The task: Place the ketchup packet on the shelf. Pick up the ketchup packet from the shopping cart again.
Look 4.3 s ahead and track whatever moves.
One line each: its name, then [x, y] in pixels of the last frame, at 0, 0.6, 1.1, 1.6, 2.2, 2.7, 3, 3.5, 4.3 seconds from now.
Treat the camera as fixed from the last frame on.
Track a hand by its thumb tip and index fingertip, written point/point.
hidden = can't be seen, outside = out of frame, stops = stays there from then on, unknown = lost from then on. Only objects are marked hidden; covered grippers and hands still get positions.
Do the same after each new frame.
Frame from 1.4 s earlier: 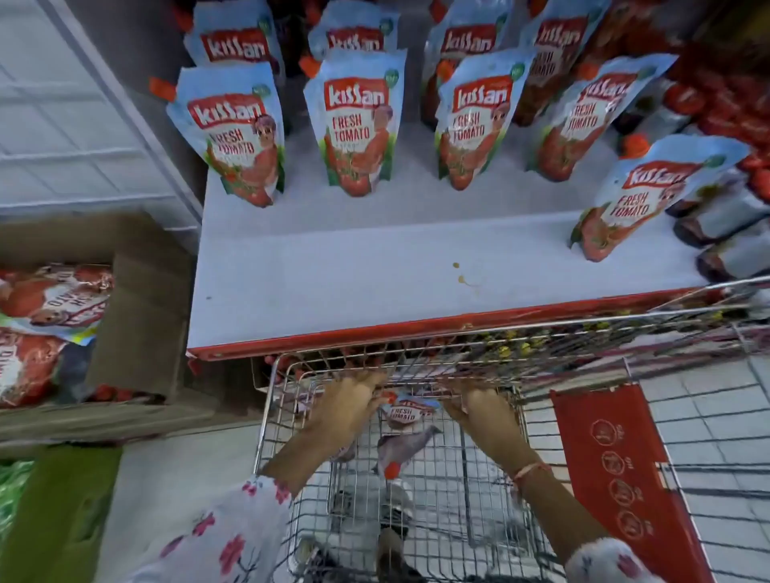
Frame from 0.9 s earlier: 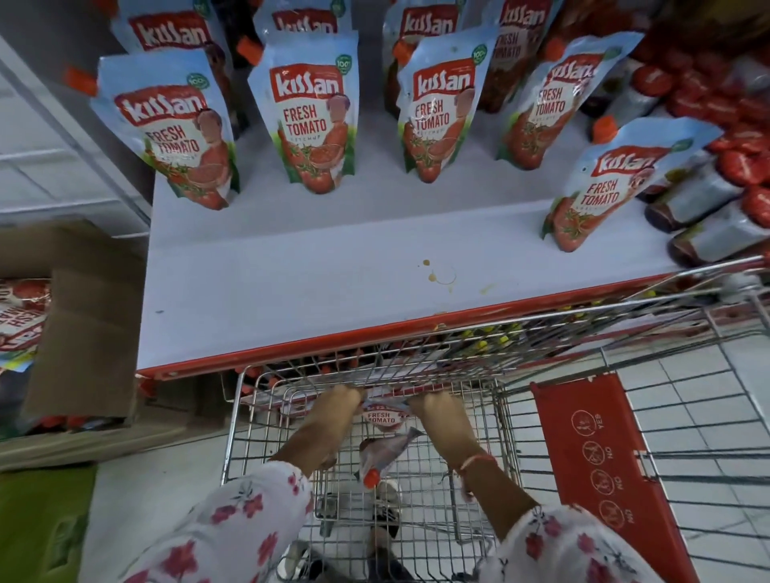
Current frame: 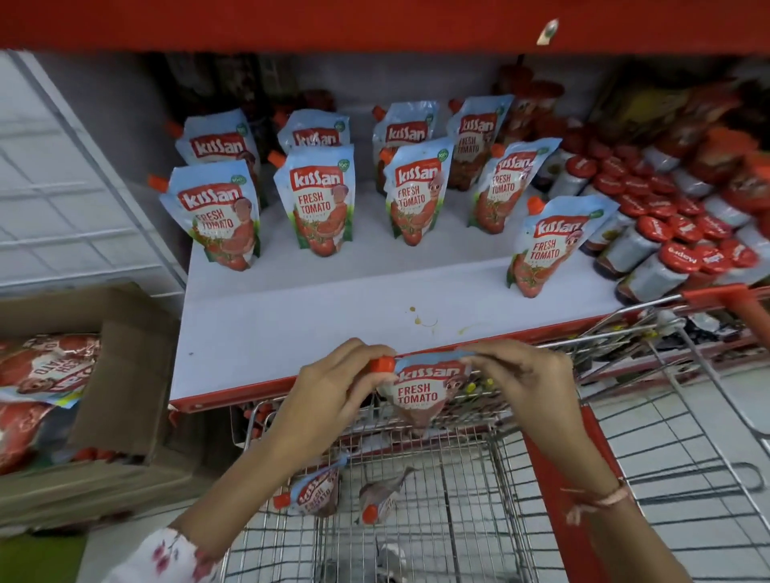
Kissan ketchup pouch with orange cap: [421, 389] [457, 279] [456, 268] [458, 267] stops
Kissan ketchup pouch with orange cap: [381, 495] [381, 495] [381, 495] [381, 495] [381, 495] [381, 495] [383, 495] [382, 505] [362, 415]
left hand: [389, 372]/[394, 348] [427, 240]/[419, 225] [437, 236]/[426, 226] [441, 238]/[431, 224] [399, 329]/[398, 306] [376, 470]/[370, 450] [386, 520]/[379, 495] [362, 492]/[362, 487] [313, 398]/[322, 372]
right hand: [470, 364]/[465, 349] [513, 230]/[514, 223] [500, 222]/[500, 215] [504, 223]/[503, 210] [426, 309]/[423, 295] [405, 468]/[397, 458] [413, 486]/[397, 474] [403, 483]/[391, 474] [399, 378]/[382, 366]

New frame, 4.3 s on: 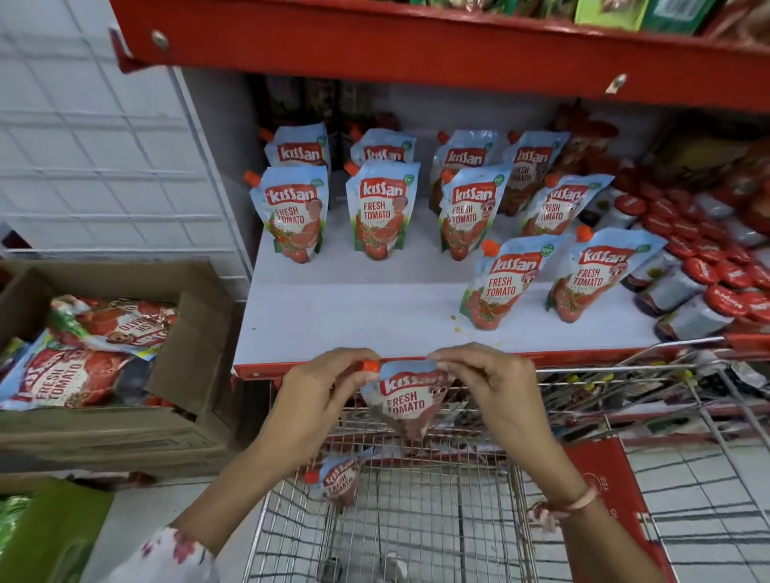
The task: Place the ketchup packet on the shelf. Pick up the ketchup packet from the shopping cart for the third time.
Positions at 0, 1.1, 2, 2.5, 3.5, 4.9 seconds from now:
Kissan ketchup pouch with orange cap: [407, 398] [389, 285] [382, 293] stops
Kissan ketchup pouch with orange cap: [339, 480] [339, 480] [339, 480] [339, 480] [343, 476] [267, 299]
left hand: [375, 369]/[380, 352] [361, 241]/[363, 235] [347, 289]/[350, 277] [343, 419]/[346, 408] [328, 475]/[324, 462] [237, 267]/[229, 248]
right hand: [445, 368]/[433, 354] [423, 246]/[420, 236] [400, 282]/[397, 272] [363, 412]/[359, 398] [378, 460]/[368, 448] [315, 260]/[312, 249]

